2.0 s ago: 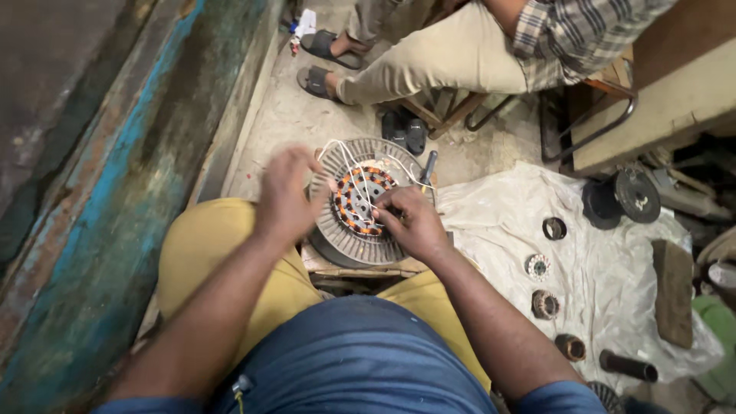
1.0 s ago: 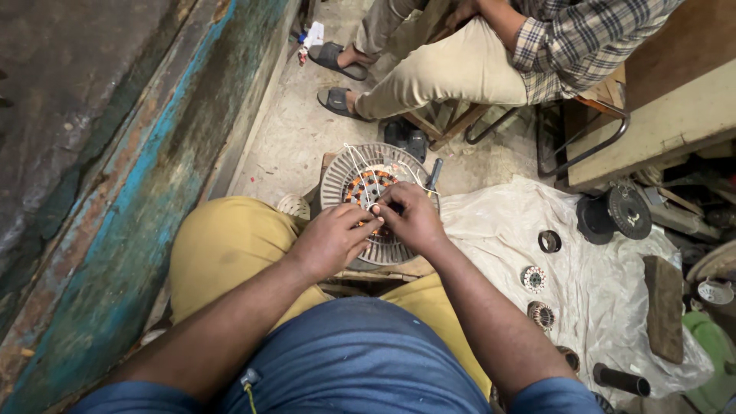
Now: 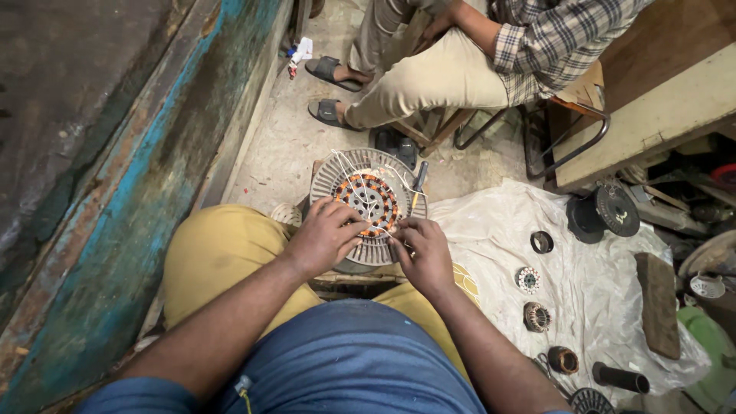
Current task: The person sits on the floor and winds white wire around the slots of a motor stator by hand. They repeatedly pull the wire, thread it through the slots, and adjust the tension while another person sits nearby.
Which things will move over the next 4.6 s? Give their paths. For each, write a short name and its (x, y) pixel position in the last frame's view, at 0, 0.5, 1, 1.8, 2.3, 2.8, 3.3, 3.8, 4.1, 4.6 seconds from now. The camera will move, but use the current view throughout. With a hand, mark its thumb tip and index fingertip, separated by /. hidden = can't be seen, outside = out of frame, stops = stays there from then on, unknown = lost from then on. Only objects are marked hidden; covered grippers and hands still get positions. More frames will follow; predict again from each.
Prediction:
white binding wire: (374, 225) (441, 263) (379, 230) (377, 229) (372, 224) (405, 283) (439, 317) (386, 263) (371, 241) (372, 255)
left hand: (358, 243)/(367, 227) (357, 243)/(366, 226) (360, 243)/(368, 218) (369, 192)/(374, 201) (366, 189)/(360, 153) (369, 214)/(369, 198) (364, 214)/(363, 202) (363, 229)/(361, 221) stops
right hand: (393, 241)/(398, 235) (545, 301)/(547, 292) (386, 247)/(391, 233) (392, 250)/(394, 245) (392, 260)/(395, 253) (438, 330)/(438, 325) outside (397, 279)/(400, 255) (374, 252)/(382, 247) (375, 270)/(365, 268)

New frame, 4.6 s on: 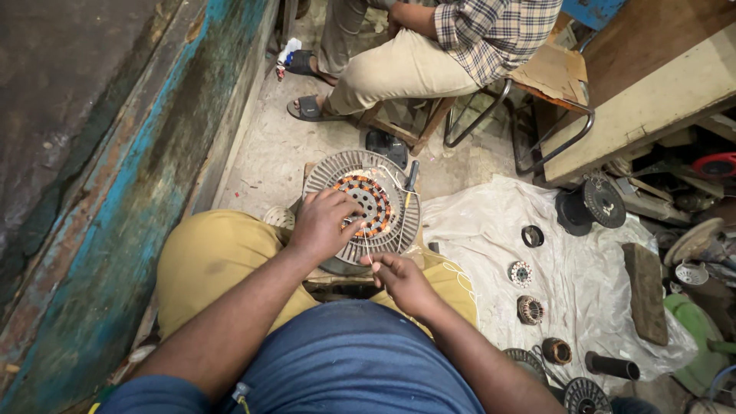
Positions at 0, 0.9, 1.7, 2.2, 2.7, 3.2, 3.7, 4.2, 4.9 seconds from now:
white binding wire: (368, 251) (354, 249) (351, 258) (347, 264) (346, 267) (359, 300) (377, 292) (361, 279) (367, 285)
left hand: (361, 225)/(358, 213) (343, 286)/(345, 281) (322, 244)/(313, 244) (317, 244)/(309, 244) (315, 246)/(313, 229) (392, 255)/(401, 244) (378, 296)/(381, 286) (341, 236)/(337, 228) (363, 272)/(363, 263)
right hand: (372, 264)/(362, 263) (419, 259)/(418, 243) (377, 169)/(377, 164) (382, 170)/(382, 157) (393, 172)/(399, 168) (422, 248)/(427, 243) (399, 301)/(404, 297) (436, 321)/(451, 327) (414, 329)/(424, 327)

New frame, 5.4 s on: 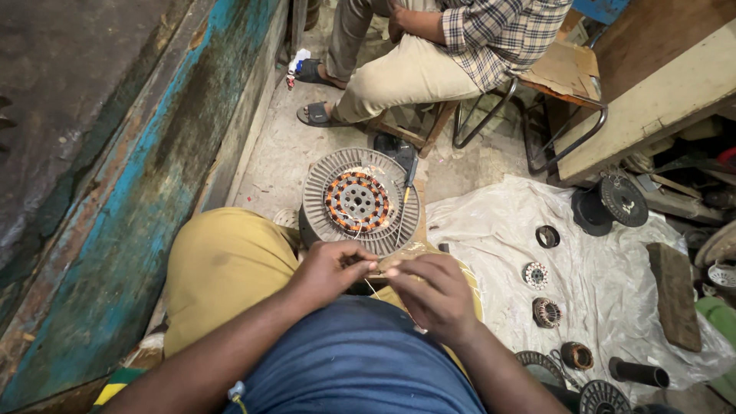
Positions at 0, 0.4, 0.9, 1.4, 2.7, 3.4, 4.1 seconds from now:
white binding wire: (370, 283) (373, 284) (369, 274) (372, 273) (374, 240) (363, 227) (372, 241)
left hand: (372, 265)/(372, 260) (376, 269)/(376, 248) (365, 251)/(359, 206) (366, 247)/(363, 211) (367, 258)/(369, 218) (363, 255)/(366, 216) (360, 254)/(358, 216)
right hand: (396, 284)/(394, 273) (400, 254)/(399, 251) (391, 204)/(392, 197) (379, 209)/(379, 203) (379, 253)/(379, 236) (373, 254)/(372, 246) (431, 318)/(432, 314)

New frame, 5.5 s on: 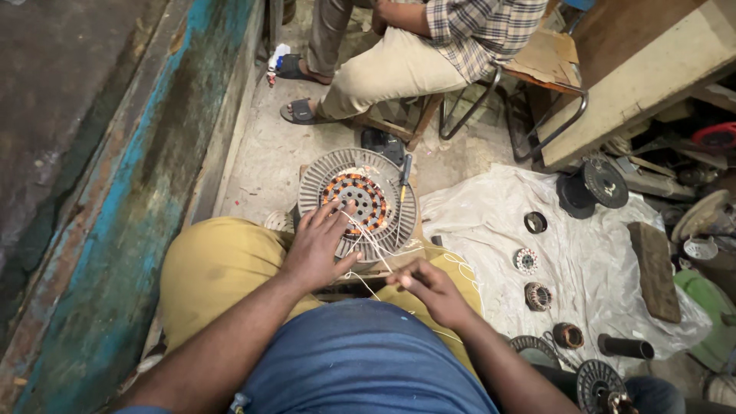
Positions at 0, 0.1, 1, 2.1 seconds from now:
white binding wire: (375, 248) (385, 255) (407, 247) (350, 242)
left hand: (358, 255)/(348, 201) (359, 255)/(348, 198) (298, 230)/(309, 237) (315, 250)/(329, 260)
right hand: (405, 279)/(401, 280) (423, 290)/(418, 292) (706, 322)/(710, 328) (341, 148)/(342, 135)

